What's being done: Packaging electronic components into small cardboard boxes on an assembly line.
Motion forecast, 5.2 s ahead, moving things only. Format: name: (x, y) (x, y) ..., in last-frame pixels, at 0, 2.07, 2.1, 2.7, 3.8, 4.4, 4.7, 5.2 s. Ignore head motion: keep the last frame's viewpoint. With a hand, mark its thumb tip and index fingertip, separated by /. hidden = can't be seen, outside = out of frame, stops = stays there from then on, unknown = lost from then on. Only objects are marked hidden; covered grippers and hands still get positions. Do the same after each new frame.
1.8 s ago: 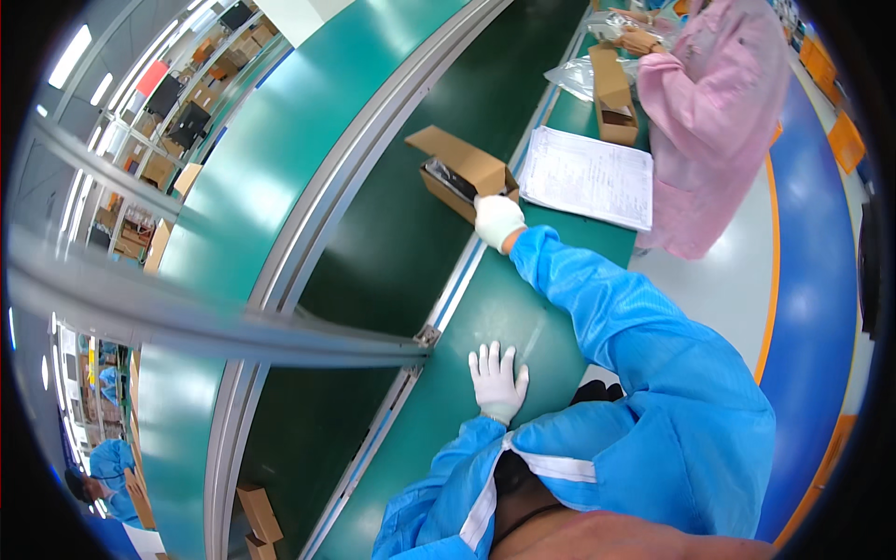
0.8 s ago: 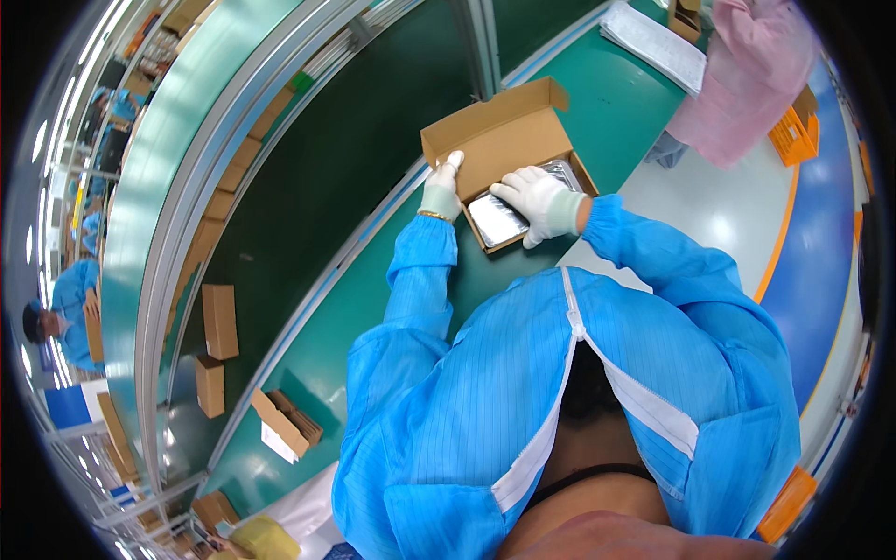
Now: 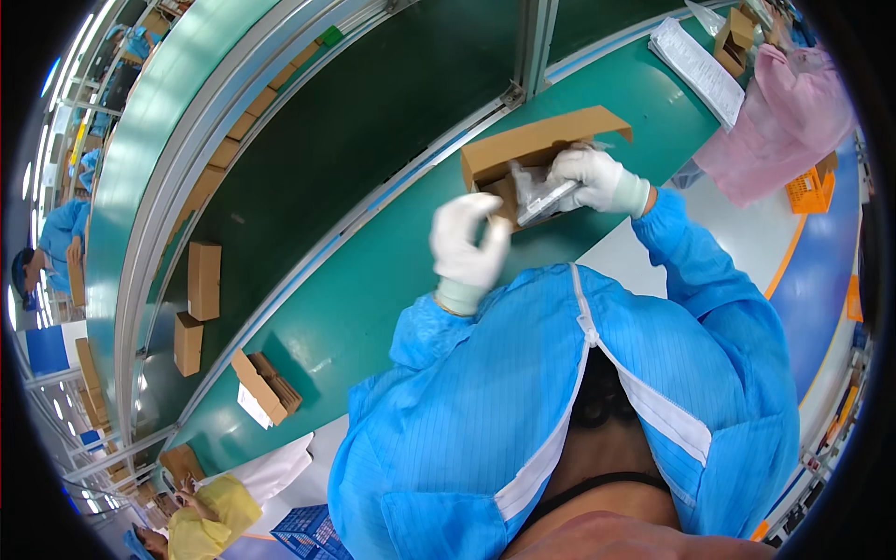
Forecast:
brown cardboard box with flip lid: (535, 165) (535, 165) (535, 165) (535, 165) (535, 165) (543, 147) (544, 148) (556, 157)
black device in clear plastic bag: (547, 193) (609, 161) (610, 160) (628, 159) (577, 192) (568, 218) (568, 218) hidden
cardboard insert with white leaflet: hidden (544, 195) (544, 195) (539, 189) (484, 249) (588, 163) (549, 166) (558, 177)
left hand: (499, 224)/(492, 201) (536, 192)/(509, 168) (545, 198)/(511, 168) (528, 196)/(520, 173) (457, 264)/(444, 244) (520, 196)/(477, 153) (525, 188)/(495, 145) (548, 217)/(526, 178)
right hand: (566, 201)/(552, 184) (592, 163)/(586, 115) (593, 164)/(587, 116) (599, 152)/(603, 110) (570, 203)/(545, 189) (627, 168)/(631, 128) (585, 159)/(587, 126) (583, 184)/(590, 154)

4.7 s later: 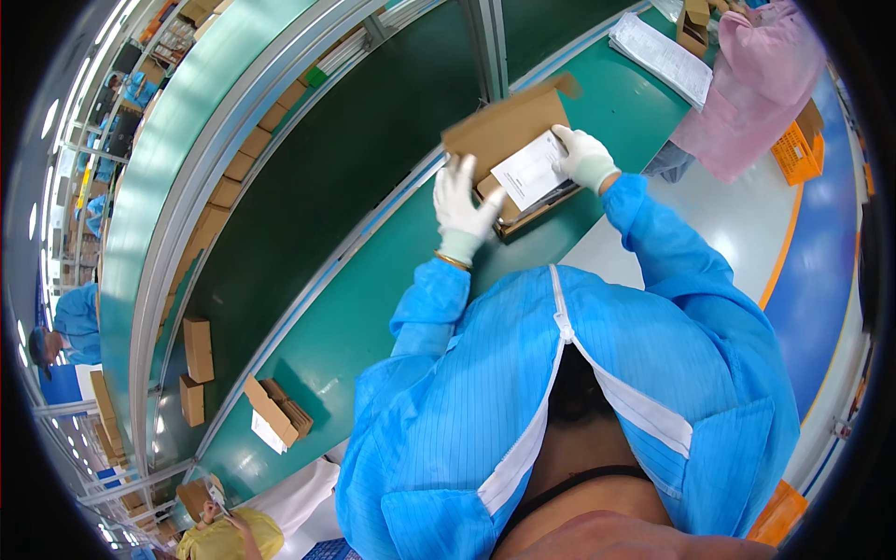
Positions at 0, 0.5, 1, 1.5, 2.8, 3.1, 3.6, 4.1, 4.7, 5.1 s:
brown cardboard box with flip lid: (512, 154) (529, 163) (529, 167) (532, 169) (498, 202) (501, 205) (496, 202) (290, 189) stops
left hand: (501, 194)/(468, 158) (528, 220)/(503, 186) (525, 222)/(504, 186) (514, 235)/(457, 184) (428, 211)/(424, 188) (436, 207)/(437, 183) (502, 230)/(504, 171) (318, 201)/(296, 179) (429, 219)/(402, 204) (463, 209)/(444, 187)
right hand: (558, 161)/(556, 129) (558, 184)/(561, 155) (541, 193)/(540, 158) (572, 132)/(574, 106) (562, 179)/(558, 167) (561, 174)/(557, 164) (570, 220)/(570, 164) (588, 215)/(581, 187) (559, 213)/(566, 180) (562, 204)/(566, 174)

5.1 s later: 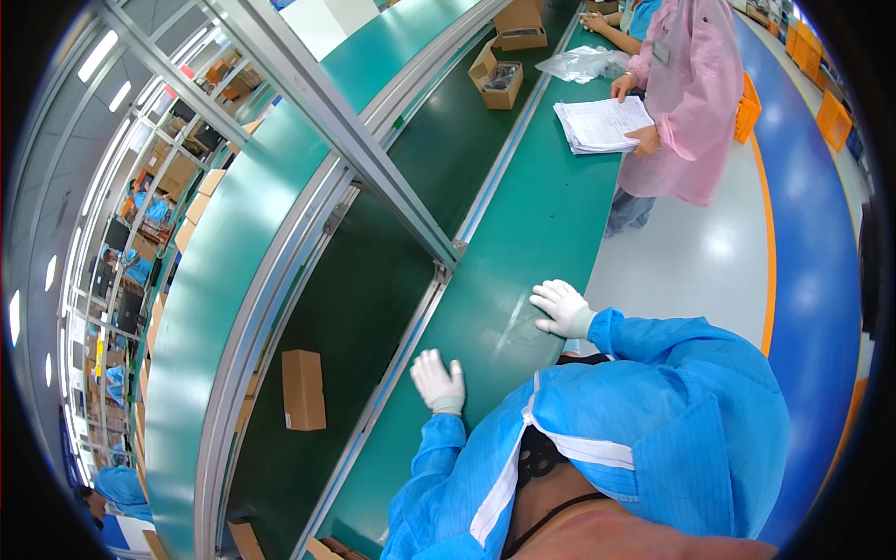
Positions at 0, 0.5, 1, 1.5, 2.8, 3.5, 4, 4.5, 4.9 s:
brown cardboard box with flip lid: (497, 77) (497, 77) (490, 84) (503, 124) (511, 312) stops
black device in clear plastic bag: (501, 77) (501, 77) (497, 85) (525, 132) (458, 375) (498, 324) (488, 325) (459, 362) (492, 363)
cardboard insert with white leaflet: hidden hidden hidden hidden hidden (483, 362) (423, 452) (421, 461) (421, 461)
left hand: (455, 363)/(433, 350) (492, 147)/(469, 155) (472, 92)/(460, 101) (483, 145)/(484, 148) (442, 365)/(437, 350) (493, 362)/(447, 346) (412, 463)/(386, 463) (453, 340)/(447, 329) (452, 335)/(468, 319)
right hand: (540, 325)/(534, 297) (561, 265)/(554, 243) (558, 258)/(554, 245) (568, 239)/(564, 218) (499, 379)/(461, 319) (498, 339)/(470, 277) (495, 341)/(464, 283) (497, 376)/(465, 312) (490, 367)/(451, 307)

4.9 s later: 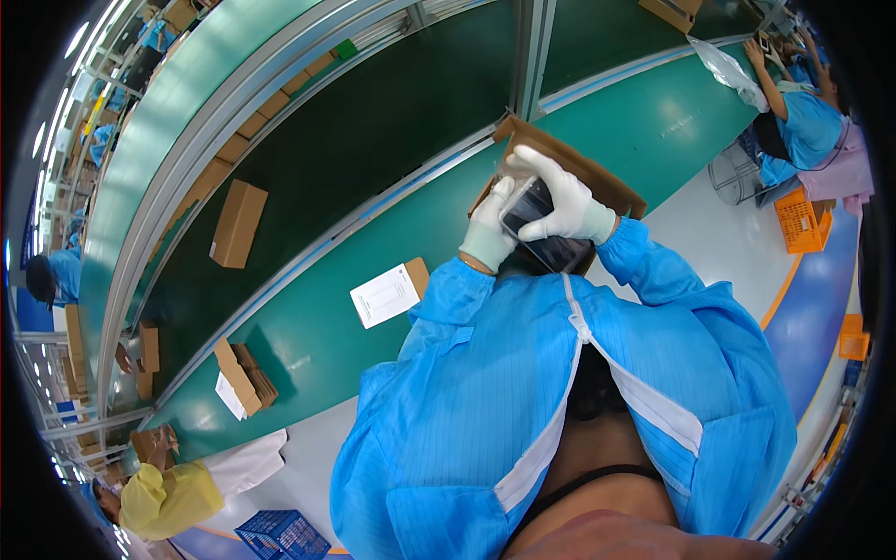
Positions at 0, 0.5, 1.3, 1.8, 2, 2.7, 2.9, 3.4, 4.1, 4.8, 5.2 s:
brown cardboard box with flip lid: (560, 193) (560, 193) (560, 193) (560, 193) (560, 193) (560, 193) (560, 193) (560, 193) (560, 193) (545, 206) (550, 206)
black device in clear plastic bag: (543, 224) (544, 220) (504, 220) (506, 212) (506, 212) (506, 212) (506, 212) (506, 212) (506, 212) (506, 212) (595, 216)
cardboard insert with white leaflet: (389, 293) (389, 293) (389, 292) (420, 285) (481, 256) (528, 215) (532, 212) (536, 212) (526, 211) (529, 218) (535, 219)
left hand: (501, 176)/(522, 172) (486, 201)/(477, 184) (404, 284)/(395, 258) (410, 286)/(405, 273) (470, 242)/(472, 232) (543, 203)/(545, 195) (514, 203)/(510, 174) (517, 223)/(504, 176) (497, 230)/(492, 188) (485, 235)/(490, 164) (494, 240)/(484, 171)
right hand: (523, 230)/(521, 148) (535, 209)/(527, 197) (519, 204)/(506, 185) (495, 253)/(485, 230) (527, 234)/(518, 228) (566, 226)/(579, 219) (570, 229)/(579, 202) (557, 248)/(561, 216) (532, 236)/(528, 209) (607, 242)/(628, 225) (603, 219)/(615, 186)

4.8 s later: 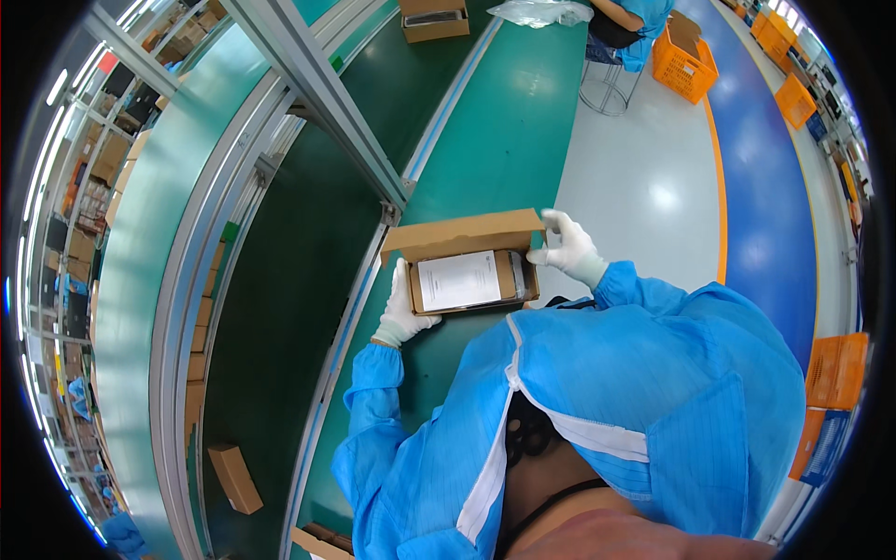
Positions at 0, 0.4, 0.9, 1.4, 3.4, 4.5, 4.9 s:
brown cardboard box with flip lid: (466, 266) (471, 265) (444, 267) (443, 268) (253, 354) stops
brown cardboard box with flip lid: (434, 20) (434, 20) (434, 20) (434, 20) (434, 20) (434, 20) (417, 33)
black device in clear plastic bag: (433, 18) (433, 18) (433, 18) (433, 18) (433, 18) (433, 18) (409, 47)
left hand: (438, 320)/(402, 259) (448, 319)/(400, 268) (409, 277)/(392, 272) (402, 278)/(385, 273) (479, 245)/(454, 222) (515, 200)/(496, 183) (519, 197)/(499, 180)
right hand: (538, 252)/(546, 223) (520, 240)/(510, 205) (482, 232)/(473, 206) (495, 226)/(484, 218) (597, 97)/(608, 93) (468, 43)/(469, 33) (429, 42)/(426, 42)

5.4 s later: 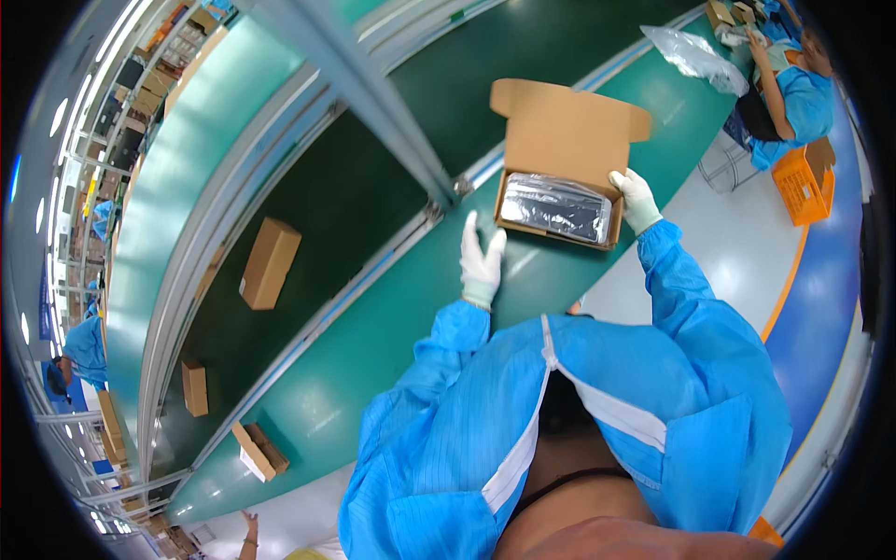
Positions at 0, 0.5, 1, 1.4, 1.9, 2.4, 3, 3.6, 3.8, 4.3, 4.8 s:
brown cardboard box with flip lid: (564, 168) (521, 235) (513, 281) (484, 273) stops
black device in clear plastic bag: (556, 209) (503, 293) (509, 320) (509, 314) (522, 303) (523, 295) (497, 283) (507, 280) (500, 286) (511, 294) (500, 313)
flat notched cardboard insert: hidden hidden hidden (481, 289) (456, 291) (379, 362) stops
left hand: (498, 235)/(472, 218) (467, 246)/(465, 223) (483, 266)/(492, 257) (429, 269)/(415, 262) (437, 299)/(413, 261) (377, 334)/(355, 318) (438, 273)/(429, 243) (511, 284)/(519, 266) (498, 296)/(518, 276) (453, 378)/(468, 367) (271, 446)/(261, 458)
right hand: (611, 170)/(602, 161) (485, 295)/(471, 245) (497, 330)/(482, 283) (558, 304)/(542, 251) (561, 292)/(547, 236) (552, 289)/(539, 239) (528, 285)/(530, 219) (504, 317)/(503, 239) (505, 314)/(493, 244) (495, 313)/(478, 291) (424, 361)/(394, 331)

